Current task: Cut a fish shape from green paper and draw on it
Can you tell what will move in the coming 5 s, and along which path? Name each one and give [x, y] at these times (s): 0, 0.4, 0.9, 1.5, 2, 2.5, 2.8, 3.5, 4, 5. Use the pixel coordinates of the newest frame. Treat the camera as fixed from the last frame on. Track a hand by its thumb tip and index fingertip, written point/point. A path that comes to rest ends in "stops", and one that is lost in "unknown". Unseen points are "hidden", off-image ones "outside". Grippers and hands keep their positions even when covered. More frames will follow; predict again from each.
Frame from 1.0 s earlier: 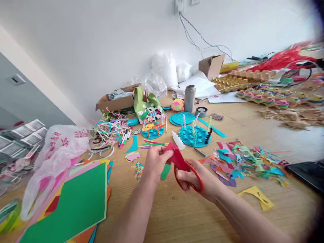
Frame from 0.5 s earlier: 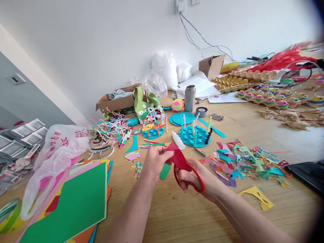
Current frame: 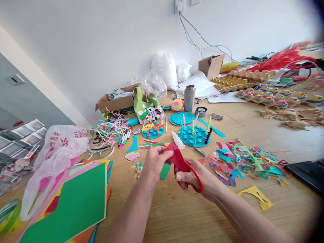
dark red paper piece: [177, 156] [172, 151] [165, 149] [173, 154] [175, 156] [176, 156] stops
left hand: [176, 151]/[175, 151] [169, 146]/[167, 147] [162, 144]/[162, 143] [171, 148]/[169, 150] [174, 150]/[174, 151] [176, 150]/[175, 152] stops
right hand: [175, 177]/[178, 176] [177, 169]/[178, 174] [172, 168]/[181, 179] [171, 168]/[180, 174] [172, 170]/[179, 173] [173, 168]/[180, 177] [173, 168]/[179, 175] [175, 167]/[179, 176] stops

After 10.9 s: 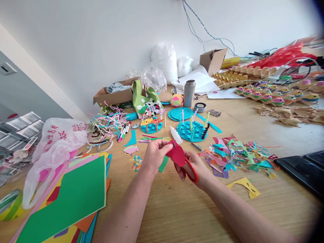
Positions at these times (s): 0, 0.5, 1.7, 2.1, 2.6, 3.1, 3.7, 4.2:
dark red paper piece: [176, 153] [176, 154] [175, 155] [175, 155] [174, 157] [174, 157] [173, 157] [166, 152]

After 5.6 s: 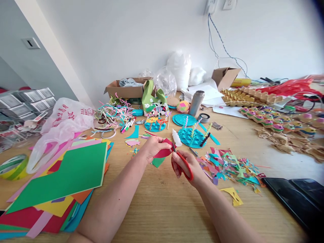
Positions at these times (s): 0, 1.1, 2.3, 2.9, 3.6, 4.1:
dark red paper piece: [164, 150] [165, 149] [167, 141] stops
left hand: [173, 147]/[172, 147] [175, 148]/[174, 147] [172, 144]/[168, 139] [174, 142]/[169, 138] [173, 143]/[164, 133] [173, 143]/[164, 133]

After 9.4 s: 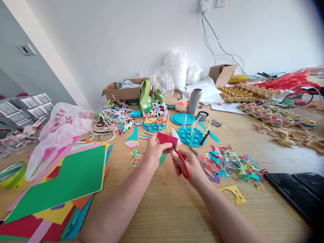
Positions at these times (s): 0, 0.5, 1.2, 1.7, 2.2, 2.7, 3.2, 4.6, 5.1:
dark red paper piece: [167, 140] [166, 141] [167, 141] [166, 143] [168, 147] [168, 152] stops
left hand: [174, 144]/[166, 136] [172, 143]/[164, 134] [173, 144]/[164, 135] [168, 139]/[159, 131] [171, 143]/[167, 139] [173, 146]/[172, 145] [175, 146]/[174, 146] stops
right hand: [169, 153]/[177, 161] [169, 153]/[177, 162] [170, 152]/[176, 162] [169, 153]/[175, 163] [175, 149]/[175, 164] [173, 151]/[175, 164] stops

